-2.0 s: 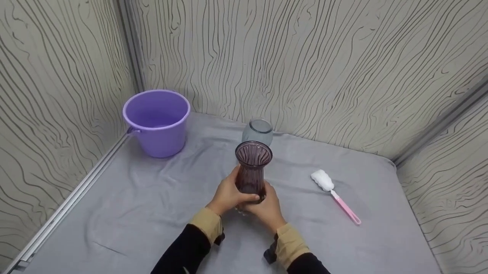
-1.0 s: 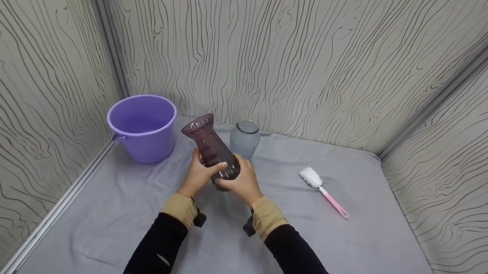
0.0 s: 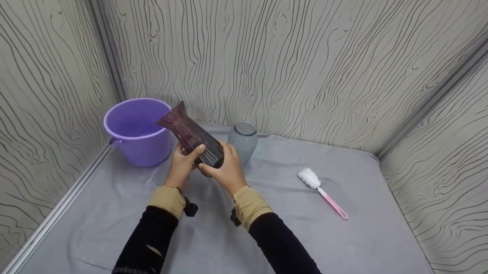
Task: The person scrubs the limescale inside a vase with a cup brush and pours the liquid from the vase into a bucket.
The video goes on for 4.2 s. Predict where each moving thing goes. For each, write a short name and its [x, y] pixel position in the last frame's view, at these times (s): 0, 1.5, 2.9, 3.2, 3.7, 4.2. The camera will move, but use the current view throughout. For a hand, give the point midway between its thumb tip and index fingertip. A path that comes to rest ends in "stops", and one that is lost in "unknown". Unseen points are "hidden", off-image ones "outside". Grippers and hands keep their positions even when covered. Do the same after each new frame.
purple ribbed glass vase: [192, 137] [180, 134] [170, 130] [165, 128] [164, 127] [161, 126]
left hand: [203, 148] [194, 141] [179, 135] [173, 133] [170, 131] [165, 129]
right hand: [215, 159] [204, 157] [187, 150] [185, 149] [185, 147] [184, 153]

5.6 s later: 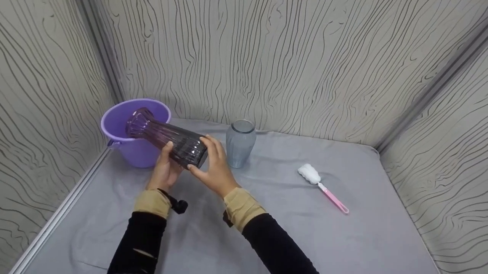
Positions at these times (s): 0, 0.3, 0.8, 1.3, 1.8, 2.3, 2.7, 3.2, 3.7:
purple ribbed glass vase: [169, 139] [175, 141] [186, 147] [201, 151] [221, 161] [233, 163] [241, 165] [254, 163] [261, 162]
left hand: [184, 145] [190, 150] [196, 156] [213, 163] [229, 171] [239, 173] [246, 174] [257, 174] [265, 172]
right hand: [201, 158] [203, 162] [211, 170] [218, 173] [226, 178] [235, 179] [242, 179] [254, 178] [266, 177]

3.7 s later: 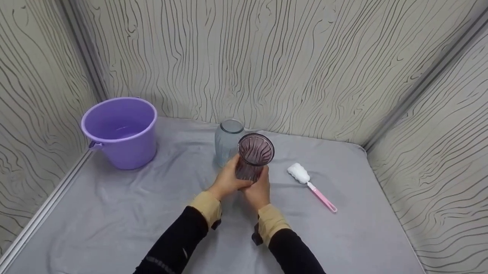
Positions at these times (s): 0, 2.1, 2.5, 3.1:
purple ribbed glass vase: [251, 163] [270, 155] [276, 152] [271, 149]
left hand: [254, 173] [271, 160] [273, 161] [266, 179]
right hand: [255, 178] [276, 165] [280, 157] [277, 150]

